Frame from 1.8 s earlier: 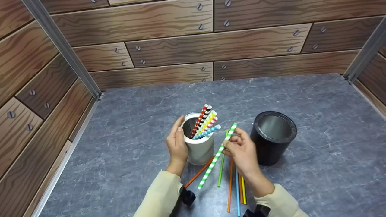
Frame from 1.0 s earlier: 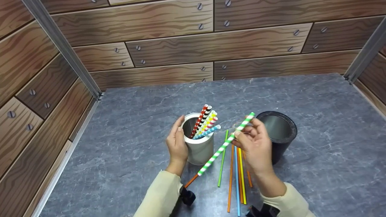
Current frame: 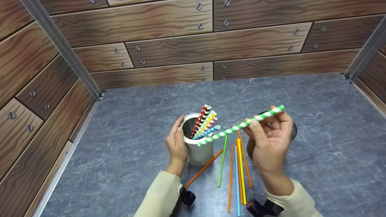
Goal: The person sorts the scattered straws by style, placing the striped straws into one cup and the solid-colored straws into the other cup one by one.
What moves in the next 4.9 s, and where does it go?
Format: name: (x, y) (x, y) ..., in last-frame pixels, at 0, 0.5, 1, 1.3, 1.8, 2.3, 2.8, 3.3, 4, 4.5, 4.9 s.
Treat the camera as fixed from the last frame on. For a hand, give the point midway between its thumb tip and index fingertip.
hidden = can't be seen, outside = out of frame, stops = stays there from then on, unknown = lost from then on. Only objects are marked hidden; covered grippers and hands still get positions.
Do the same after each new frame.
green and white striped straw: (240, 127) (230, 128) (215, 129) (210, 130) (209, 130) (207, 132) stops
left hand: (187, 124) (187, 125) (187, 124) (187, 125) (187, 124) (187, 125) (187, 125) (189, 124) (177, 136) (184, 157) (196, 167)
right hand: (265, 118) (250, 125) (233, 126) (225, 125) (221, 126) (223, 130) (234, 131) (252, 128) (284, 124) (299, 121) (297, 121)

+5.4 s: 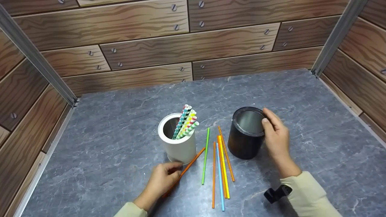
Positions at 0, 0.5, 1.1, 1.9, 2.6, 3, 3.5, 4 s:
solid orange straw: (184, 171) (192, 172) (199, 167) (197, 171) (207, 168) (214, 160) (221, 136) (228, 105)
left hand: (187, 170) (199, 172) (202, 173) (204, 166) (212, 159) (218, 153) (225, 132) (231, 101)

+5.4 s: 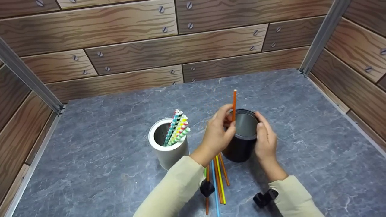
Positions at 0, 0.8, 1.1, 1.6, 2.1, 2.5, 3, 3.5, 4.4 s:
solid orange straw: (234, 119) (236, 125) (243, 122) stops
solid green straw: (207, 171) (207, 171) (207, 171) (207, 171) (207, 171) (207, 159) stops
left hand: (238, 117) (238, 120) (236, 120) (227, 127) (217, 141) (213, 152) (211, 157) (211, 156) (211, 159)

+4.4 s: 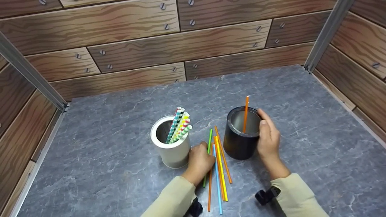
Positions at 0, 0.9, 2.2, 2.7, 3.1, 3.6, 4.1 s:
solid green straw: (207, 157) (214, 153) (217, 133) (214, 118) (212, 107) (211, 102) (220, 107)
left hand: (213, 157) (219, 152) (220, 132) (217, 120) (216, 112) (216, 106) (225, 110)

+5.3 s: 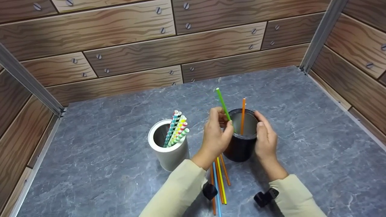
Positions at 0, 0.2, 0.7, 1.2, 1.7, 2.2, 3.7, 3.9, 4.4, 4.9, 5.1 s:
solid green straw: (229, 118) (229, 118) (229, 121) (231, 123) stops
left hand: (233, 120) (233, 121) (232, 122) (232, 122) (231, 123) (226, 132) (216, 162) stops

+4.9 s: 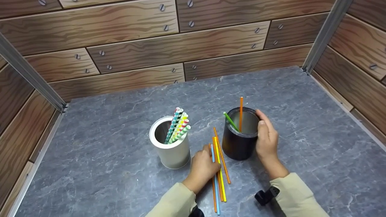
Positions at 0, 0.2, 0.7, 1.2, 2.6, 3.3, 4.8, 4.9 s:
solid orange straw: (213, 178) (212, 178) (210, 175) (211, 173) (218, 140) (218, 123) (227, 123) (228, 123)
left hand: (219, 160) (218, 160) (215, 159) (215, 157) (219, 128) (216, 116) (225, 122) (225, 122)

